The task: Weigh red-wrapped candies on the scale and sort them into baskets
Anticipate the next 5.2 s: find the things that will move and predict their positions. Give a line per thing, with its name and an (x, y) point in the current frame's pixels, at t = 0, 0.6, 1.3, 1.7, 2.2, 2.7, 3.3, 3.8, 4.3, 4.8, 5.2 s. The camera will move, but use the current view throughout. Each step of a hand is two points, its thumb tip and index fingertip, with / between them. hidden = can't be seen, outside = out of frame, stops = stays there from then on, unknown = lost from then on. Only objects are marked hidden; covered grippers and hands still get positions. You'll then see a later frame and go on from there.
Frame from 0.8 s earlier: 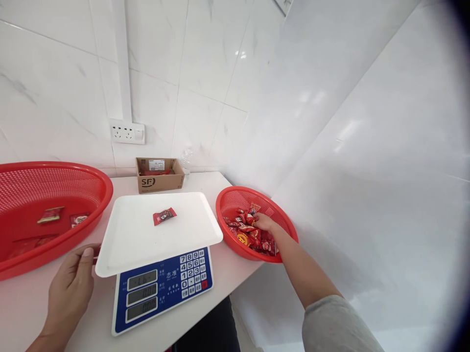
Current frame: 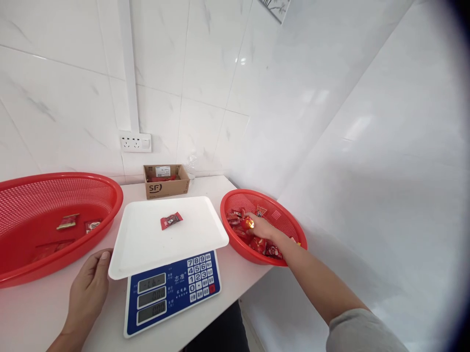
red candy with white logo: hidden hidden (272, 215) (246, 202) (185, 216) (179, 211) (185, 208) stops
right hand: (245, 226)/(244, 215) (265, 256)/(258, 229) (266, 213)/(267, 207) (240, 206)/(241, 189) (172, 236)/(171, 215) (170, 223)/(170, 200) unknown

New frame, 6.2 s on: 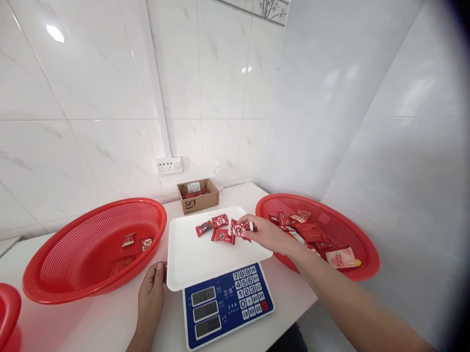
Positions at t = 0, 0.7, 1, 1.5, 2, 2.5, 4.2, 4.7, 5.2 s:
long red and white candy packet: (242, 229) (290, 211) (279, 226) hidden hidden hidden hidden hidden hidden
small red and black candy: hidden hidden hidden hidden (272, 217) (228, 230) (228, 234) stops
right hand: (243, 233)/(237, 227) (290, 216)/(283, 205) (277, 241)/(271, 231) unknown

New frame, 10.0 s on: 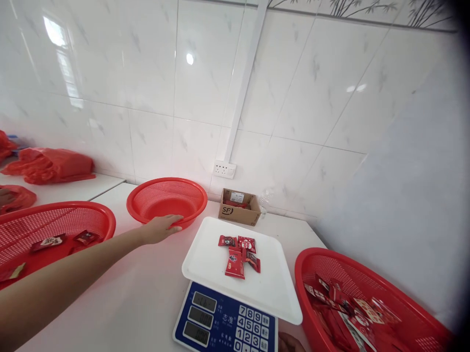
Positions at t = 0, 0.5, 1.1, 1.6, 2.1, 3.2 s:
small red candy with dark label: (228, 242) (228, 242) (228, 242) (228, 242) (222, 222) (182, 207)
larger red candy packet: (235, 263) (240, 268) (215, 249) (188, 228) stops
left hand: (179, 226)/(181, 219) (243, 278)/(248, 256) (216, 220)/(212, 221) (217, 225)/(217, 222) (218, 228)/(223, 227) (271, 276)/(270, 257)

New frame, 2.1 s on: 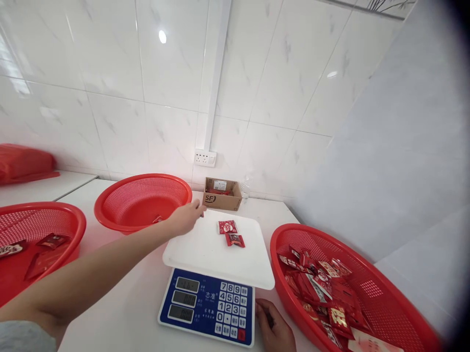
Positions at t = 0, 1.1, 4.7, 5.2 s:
small red candy with dark label: (201, 209) (158, 199) hidden hidden
red candy with gold label: (338, 318) (338, 318) (338, 318) (304, 280)
left hand: (197, 216)/(203, 214) (247, 252)/(247, 236) unknown
right hand: (257, 306)/(252, 304) (257, 308)/(252, 304) (338, 265)/(341, 254) (313, 300)/(314, 294)

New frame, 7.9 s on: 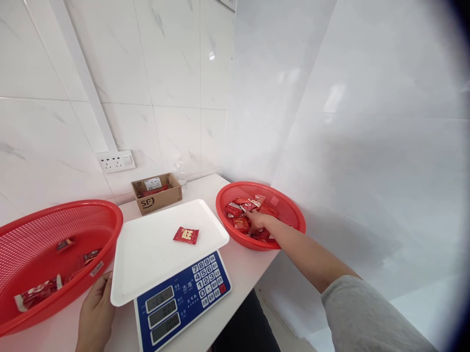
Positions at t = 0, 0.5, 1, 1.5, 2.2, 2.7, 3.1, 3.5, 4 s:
red candy with gold label: (187, 236) (187, 236) (187, 236) (187, 236) (187, 236) (187, 236) (187, 236) (162, 244) (157, 250)
dark red candy with white lettering: hidden hidden (253, 214) (209, 222) (209, 235) (209, 235) (193, 230) hidden hidden
small red candy with dark print: hidden hidden hidden (207, 199) (184, 217) stops
long red and white candy stick: hidden hidden (243, 195) (202, 189) (233, 201) (248, 219) stops
right hand: (246, 225)/(244, 217) (245, 220)/(244, 218) (246, 205)/(245, 202) (204, 205)/(205, 198) (236, 212)/(234, 206) (212, 215)/(206, 208) (190, 238)/(191, 217) (162, 254)/(159, 234) (168, 270)/(154, 255)

